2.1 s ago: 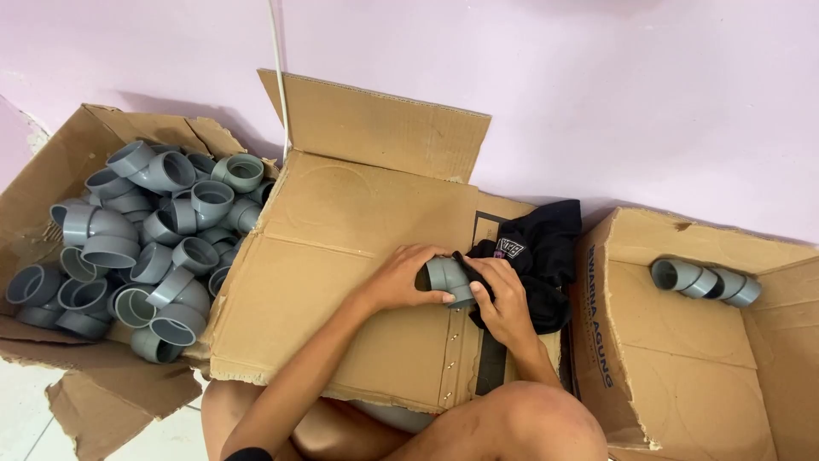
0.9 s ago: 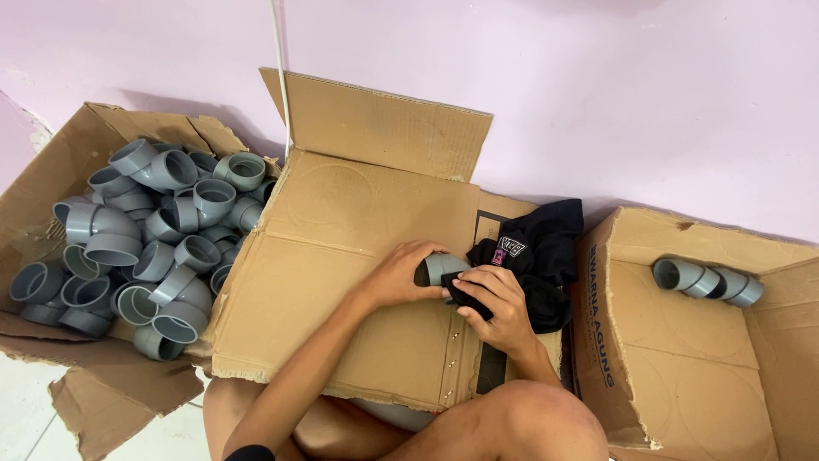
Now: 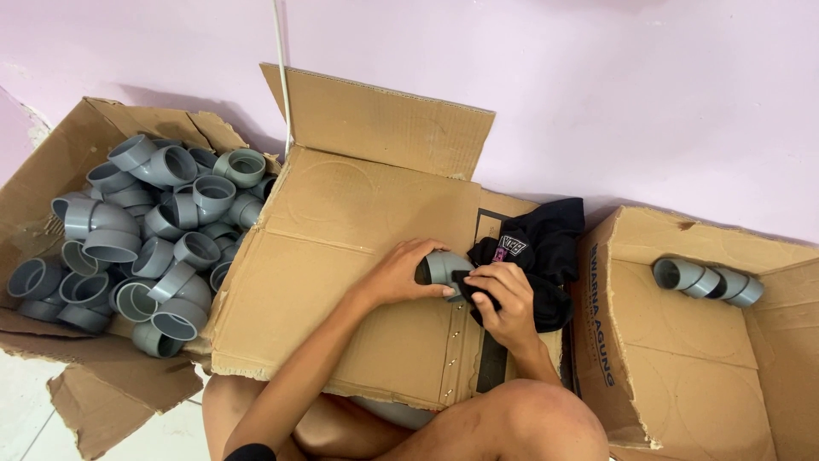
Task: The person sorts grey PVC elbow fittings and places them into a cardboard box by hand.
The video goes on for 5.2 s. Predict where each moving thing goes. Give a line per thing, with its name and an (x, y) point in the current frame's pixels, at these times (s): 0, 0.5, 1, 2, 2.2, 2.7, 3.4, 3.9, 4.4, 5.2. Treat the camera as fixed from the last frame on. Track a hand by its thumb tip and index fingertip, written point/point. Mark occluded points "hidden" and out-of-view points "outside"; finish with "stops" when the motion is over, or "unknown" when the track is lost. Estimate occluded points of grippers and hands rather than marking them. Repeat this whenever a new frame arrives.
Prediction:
small black sanding pad: (472, 289) (467, 294) (487, 281) (467, 290) (472, 272) (463, 288) (466, 293) (467, 288) (472, 279) (464, 285)
right hand: (473, 293)/(465, 282) (463, 303)/(458, 288) (495, 274)/(478, 280) (467, 307)/(457, 278) (483, 280)/(465, 261) (457, 313)/(448, 275) (454, 309)/(453, 284) (460, 301)/(456, 275) (470, 286)/(463, 264) (452, 302)/(450, 281)

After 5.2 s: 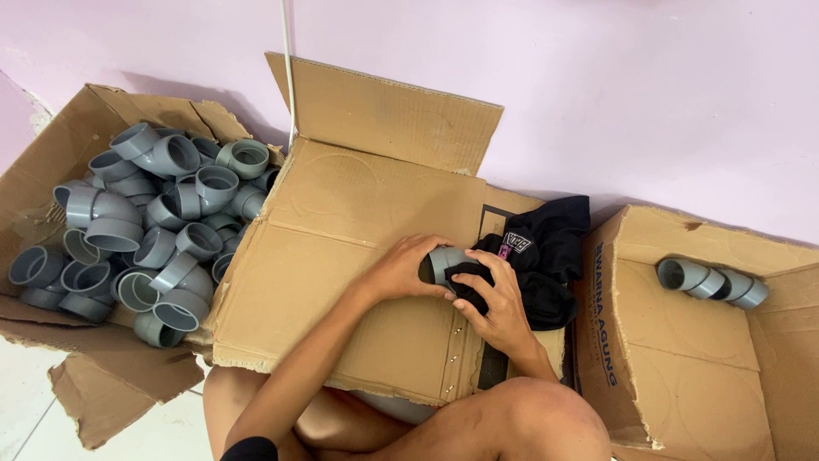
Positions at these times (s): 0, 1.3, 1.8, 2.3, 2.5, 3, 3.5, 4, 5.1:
small black sanding pad: (466, 282) (464, 280) (475, 276) (478, 266) (476, 272) (489, 276) (480, 288) (475, 294) (482, 295)
right hand: (454, 298)/(452, 277) (456, 308)/(457, 269) (462, 302)/(463, 261) (478, 281)/(473, 255) (469, 291)/(469, 257) (488, 278)/(480, 269) (475, 295)/(470, 282) (464, 310)/(463, 290) (485, 307)/(475, 287)

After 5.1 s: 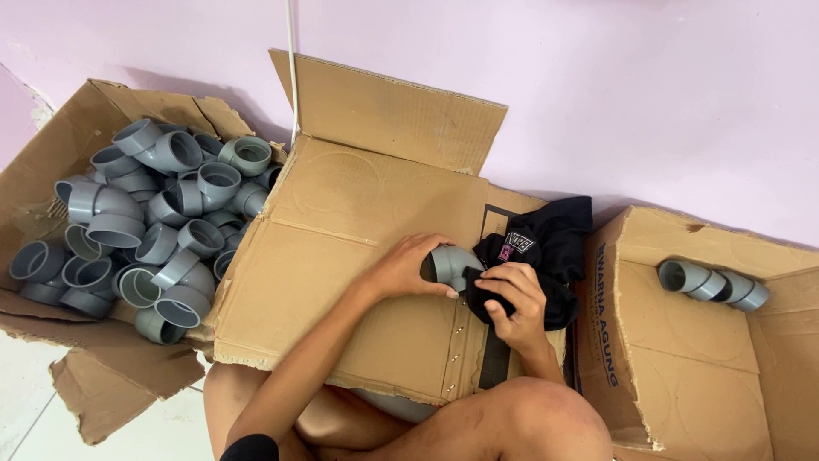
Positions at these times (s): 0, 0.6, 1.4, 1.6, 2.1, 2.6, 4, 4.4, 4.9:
small black sanding pad: (484, 293) (492, 277) (482, 269) (483, 272) (477, 275) (473, 288) (476, 278) (475, 294) (475, 284)
left hand: (455, 298)/(456, 244) (457, 298)/(456, 244) (457, 300)/(458, 245) (458, 299)/(457, 245) (457, 299)/(456, 245) (460, 309)/(462, 253) (460, 315)/(464, 256) (462, 310)/(467, 256) (459, 308)/(460, 255)
right hand: (486, 305)/(476, 285) (492, 270)/(482, 266) (485, 277)/(476, 257) (476, 289)/(474, 256) (474, 289)/(467, 261) (467, 310)/(459, 277) (475, 292)/(465, 262) (464, 302)/(457, 283) (465, 296)/(460, 267)

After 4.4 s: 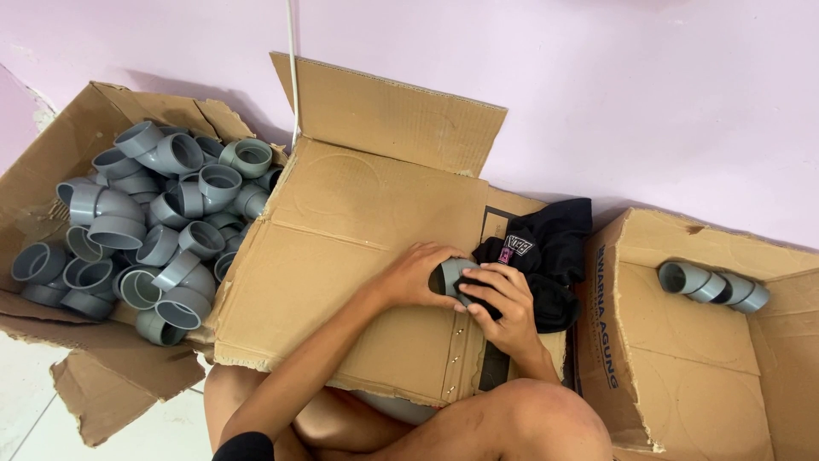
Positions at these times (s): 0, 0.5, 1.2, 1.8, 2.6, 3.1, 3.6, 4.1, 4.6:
grey PVC elbow fitting: (453, 278) (451, 277) (449, 260) (471, 245) (466, 284) (466, 285) (461, 280) stops
small black sanding pad: (476, 296) (477, 286) (471, 250) (484, 219) (469, 265) (465, 265) (475, 275) (476, 275) (474, 257)
left hand: (464, 313)/(468, 258) (460, 310)/(461, 257) (450, 290)/(446, 235) (478, 273)/(470, 222) (465, 316)/(468, 257) (472, 314)/(466, 259) (466, 312)/(463, 261) (464, 306)/(463, 256) (466, 304)/(460, 255)
right hand: (466, 304)/(458, 285) (466, 298)/(462, 269) (478, 253)/(464, 242) (483, 204)/(485, 203) (467, 253)/(460, 259) (478, 263)/(456, 257) (490, 275)/(464, 292) (492, 274)/(466, 279) (489, 259)/(468, 249)

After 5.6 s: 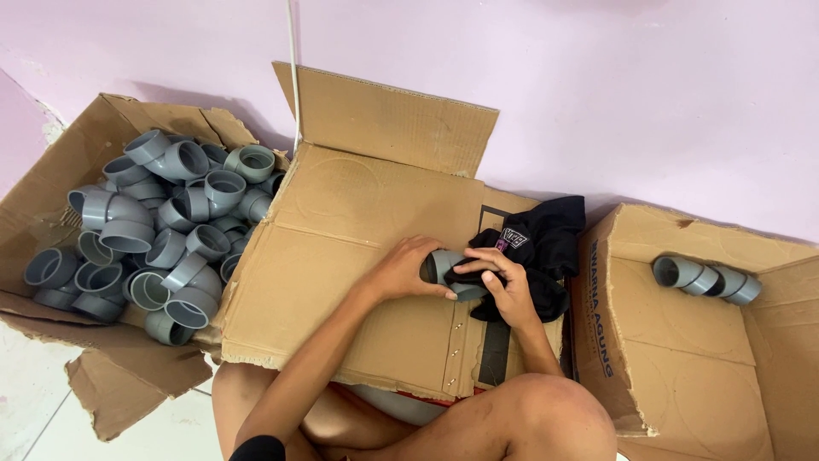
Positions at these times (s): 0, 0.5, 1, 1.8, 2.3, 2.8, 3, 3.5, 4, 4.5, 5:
small black sanding pad: (466, 273) (468, 273) (472, 254) (472, 264) (481, 262) (472, 266) (483, 262) (483, 266) (462, 290) (468, 296) (482, 266)
right hand: (483, 268)/(464, 249) (484, 272)/(463, 255) (487, 257)/(471, 242) (487, 263)/(472, 254) (491, 264)/(481, 254) (481, 270)/(473, 259) (497, 261)/(482, 255) (494, 263)/(482, 259) (456, 305)/(452, 277) (466, 301)/(456, 281) (492, 265)/(482, 253)

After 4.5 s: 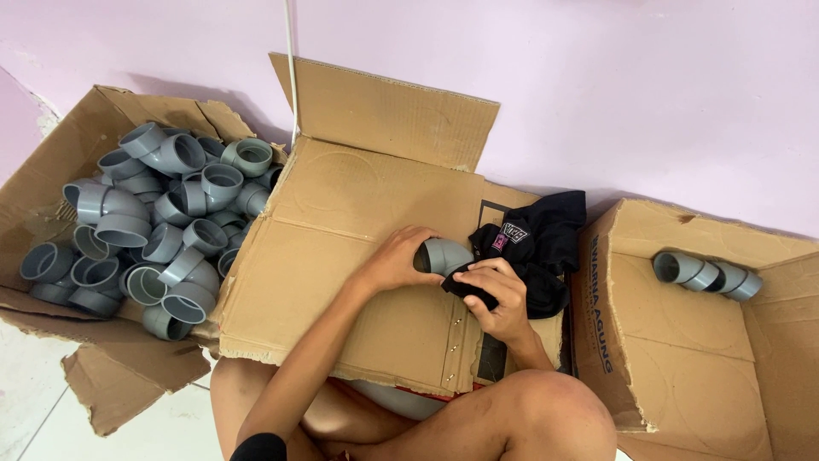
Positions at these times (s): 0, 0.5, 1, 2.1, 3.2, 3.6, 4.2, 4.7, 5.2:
small black sanding pad: (467, 291) (481, 261) (474, 263) (471, 261) (458, 274) (470, 265) (469, 264) (463, 278) (464, 275)
right hand: (465, 296)/(455, 276) (492, 260)/(482, 248) (482, 266)/(474, 253) (465, 270)/(462, 246) (445, 301)/(445, 268) (468, 272)/(458, 249) (472, 270)/(459, 250) (454, 293)/(447, 269) (460, 288)/(454, 264)

